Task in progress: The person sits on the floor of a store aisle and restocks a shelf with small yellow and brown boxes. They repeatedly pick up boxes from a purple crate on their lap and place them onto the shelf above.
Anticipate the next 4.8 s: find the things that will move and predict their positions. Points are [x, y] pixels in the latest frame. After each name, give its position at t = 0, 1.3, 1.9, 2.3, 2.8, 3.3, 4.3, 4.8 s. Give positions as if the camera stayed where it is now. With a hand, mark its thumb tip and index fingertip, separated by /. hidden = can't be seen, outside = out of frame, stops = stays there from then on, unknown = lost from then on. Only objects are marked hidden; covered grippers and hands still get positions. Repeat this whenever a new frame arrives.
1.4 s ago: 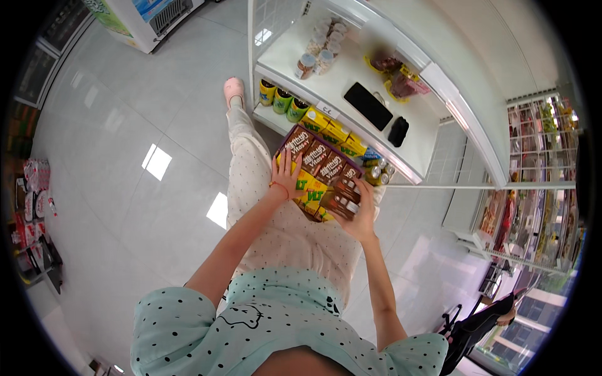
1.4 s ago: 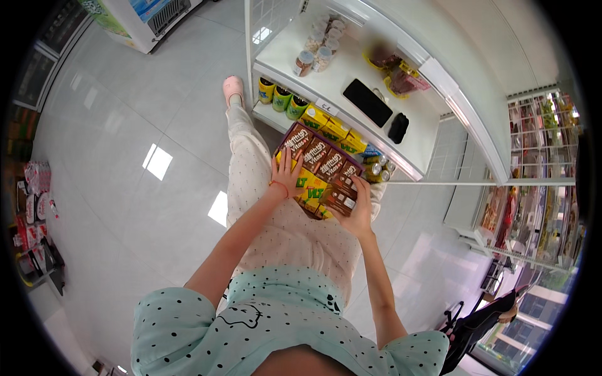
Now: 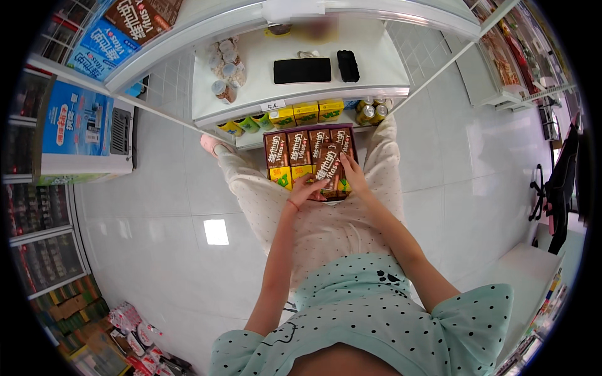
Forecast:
brown Vitasoy carton: [326, 164] [323, 181] [327, 180] [327, 181] [328, 181] [324, 181] [329, 180] [329, 179]
left hand: [323, 178]/[320, 178] [327, 197]/[310, 194] [325, 198]/[310, 162] [322, 199]/[309, 162] [321, 199]/[310, 162] [337, 199]/[309, 162] [331, 179]/[319, 157] [331, 175]/[319, 156]
right hand: [340, 157]/[341, 154] [341, 193]/[359, 174] [351, 197]/[352, 158] [352, 198]/[351, 157] [352, 196]/[353, 156] [346, 198]/[348, 152] unknown

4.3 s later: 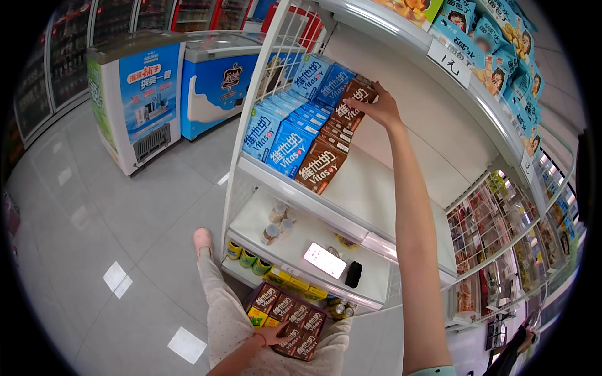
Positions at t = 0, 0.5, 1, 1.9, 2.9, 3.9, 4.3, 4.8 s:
brown Vitasoy carton: [358, 94] [362, 93] [358, 97] [380, 288] [299, 335] [296, 311] stops
brown Vitasoy carton: [350, 109] [353, 107] [348, 110] [359, 332] [303, 346] [297, 347] [320, 324] [312, 319]
left hand: [291, 339]/[287, 319] [291, 336]/[287, 318] [290, 336]/[284, 318] [269, 316]/[269, 315] [278, 340]/[291, 324] [296, 313]/[292, 305] [292, 311]/[285, 304] [287, 312]/[284, 310]
right hand: [348, 103]/[373, 84] [350, 107]/[374, 83] [344, 109]/[373, 86] [391, 321]/[420, 287] [296, 351]/[316, 326] [291, 354]/[304, 343] [320, 329]/[330, 322] [314, 322]/[320, 318]

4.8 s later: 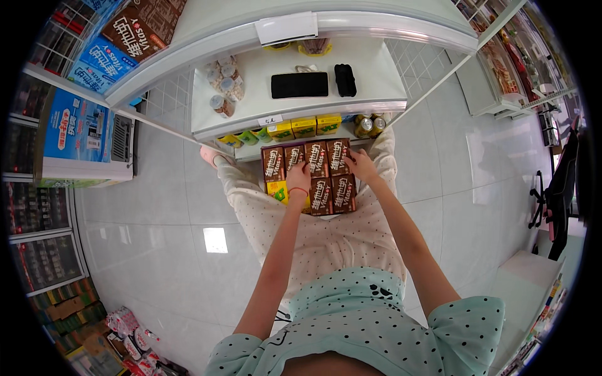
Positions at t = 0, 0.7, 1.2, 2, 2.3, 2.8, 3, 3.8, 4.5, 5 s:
brown Vitasoy carton: hidden hidden hidden hidden hidden outside outside outside hidden [316, 191]
brown Vitasoy carton: hidden hidden hidden outside outside outside outside outside outside [319, 216]
left hand: [308, 164]/[305, 164] [326, 181]/[323, 160] [330, 184]/[325, 164] [322, 181]/[305, 165] [330, 185]/[308, 166] stops
right hand: [344, 159]/[348, 150] [333, 183]/[337, 161] unknown

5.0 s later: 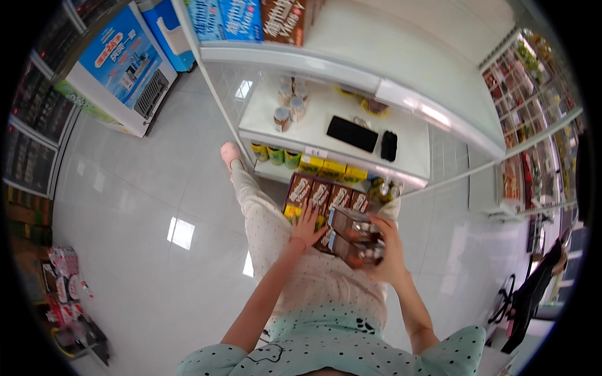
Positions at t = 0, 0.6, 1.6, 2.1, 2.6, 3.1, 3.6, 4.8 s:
brown Vitasoy carton: [356, 227] [341, 225] [294, 189] [296, 190] [299, 187] stops
brown Vitasoy carton: [348, 248] [340, 241] [346, 242] [348, 235] [342, 230] [348, 225] [317, 193] [319, 195]
left hand: [325, 229]/[316, 207] [325, 234]/[335, 213] [292, 184]/[290, 175] [300, 192]/[289, 178] [306, 201]/[286, 177] [306, 207]/[288, 177] [296, 215]/[297, 175] [300, 209]/[301, 178]
right hand: [356, 262]/[374, 219] [341, 250]/[351, 216] [341, 251]/[354, 230] [342, 247]/[354, 224] [339, 245]/[355, 214] [341, 242]/[357, 207] [318, 214]/[329, 177] [318, 213]/[326, 178]

